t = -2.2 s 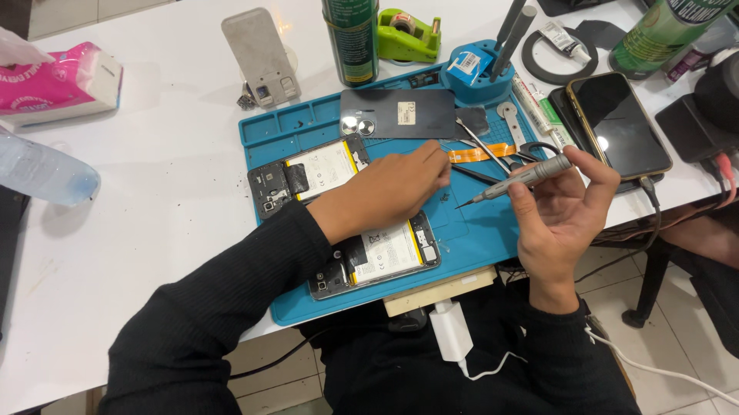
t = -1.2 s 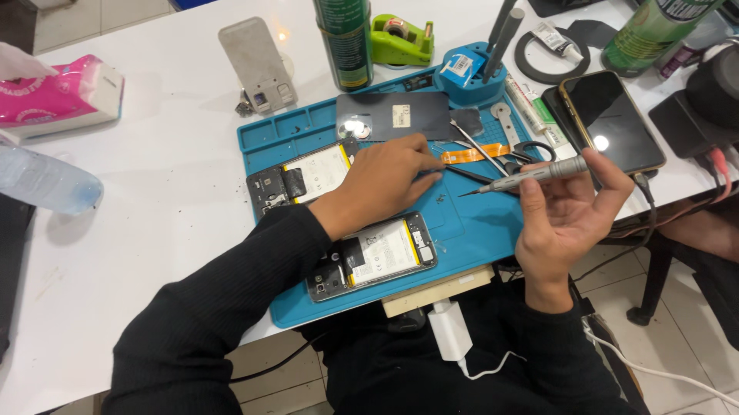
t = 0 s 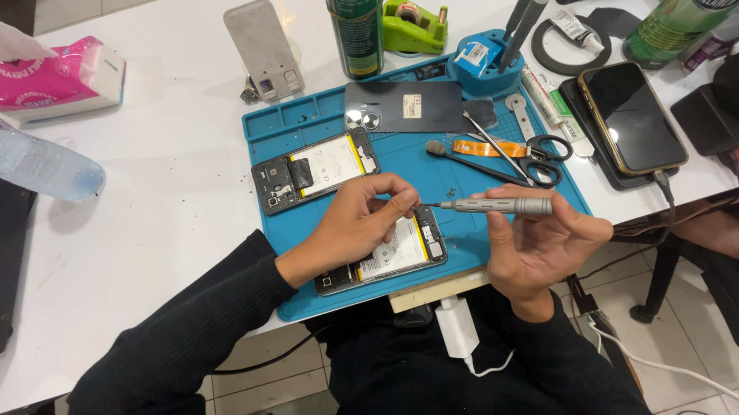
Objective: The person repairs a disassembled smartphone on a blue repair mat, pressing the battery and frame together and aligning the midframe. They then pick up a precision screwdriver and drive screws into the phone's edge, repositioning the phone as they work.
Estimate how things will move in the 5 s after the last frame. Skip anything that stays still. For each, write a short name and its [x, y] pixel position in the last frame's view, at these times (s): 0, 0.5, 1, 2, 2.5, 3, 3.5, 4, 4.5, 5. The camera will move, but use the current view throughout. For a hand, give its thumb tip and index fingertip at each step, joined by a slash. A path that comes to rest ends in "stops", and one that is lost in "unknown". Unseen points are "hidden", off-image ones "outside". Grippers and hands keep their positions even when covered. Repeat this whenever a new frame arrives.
grey precision screwdriver: [488, 205] [489, 205] [494, 208] [492, 210] [493, 215] [465, 224] [456, 226] [445, 228] [444, 228] [443, 238]
left hand: [414, 197]/[416, 210] [417, 201]/[421, 213] [418, 211]/[419, 218] [412, 208]/[416, 221] [422, 227]/[419, 219] [430, 273]/[427, 242] [429, 272]/[428, 241] [379, 188]/[392, 196] [395, 196]/[398, 197] [406, 282]/[405, 199]
right hand: [495, 208]/[555, 200] [494, 208]/[553, 200] [498, 210]/[556, 204] [494, 216]/[554, 205] [493, 221]/[549, 201] [461, 240]/[489, 206] [456, 242]/[474, 211] [452, 258]/[452, 217] [445, 264]/[456, 216] [439, 258]/[451, 230]

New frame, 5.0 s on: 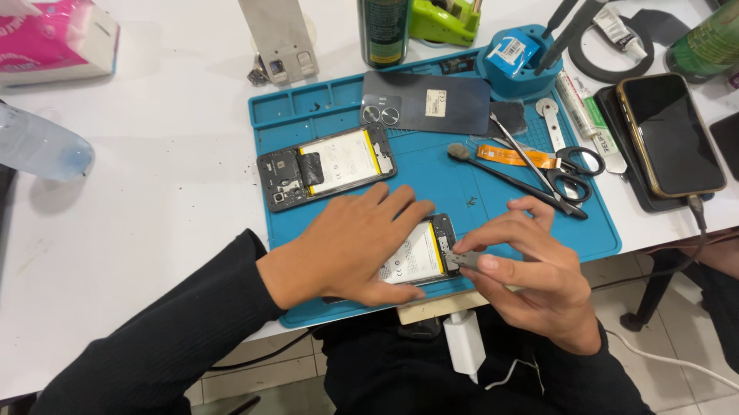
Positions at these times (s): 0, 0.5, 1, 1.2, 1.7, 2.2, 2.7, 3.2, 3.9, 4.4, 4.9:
grey precision screwdriver: [468, 261] [504, 231] [513, 221] [514, 221] [512, 220] [514, 220] [521, 219] [519, 217] [529, 214] [551, 203] [553, 203]
opened smartphone with exposed battery: [393, 261] [391, 253] [388, 253] [388, 253] [388, 253] [388, 253] [380, 238] [347, 229] [366, 228] [365, 246] [393, 254]
opened smartphone with exposed battery: [326, 166] [326, 166] [319, 146] [318, 146] [313, 132] [316, 116] stops
left hand: [419, 298]/[424, 208] [415, 250]/[397, 164] [327, 182]/[327, 110] [325, 183]/[329, 114] [321, 174]/[319, 92] [325, 158]/[321, 68] [413, 242]/[416, 183] [301, 187]/[378, 171] [342, 264]/[376, 199] [380, 294]/[358, 216] [413, 299]/[374, 226]
right hand: [459, 277]/[482, 258] [489, 240]/[539, 213] [501, 230]/[553, 198] [504, 230]/[554, 196] [504, 231]/[550, 194] [506, 228]/[554, 192] [515, 223]/[565, 190] [511, 224]/[560, 195] [522, 221]/[576, 191] [549, 203]/[609, 183] [550, 204]/[610, 185]

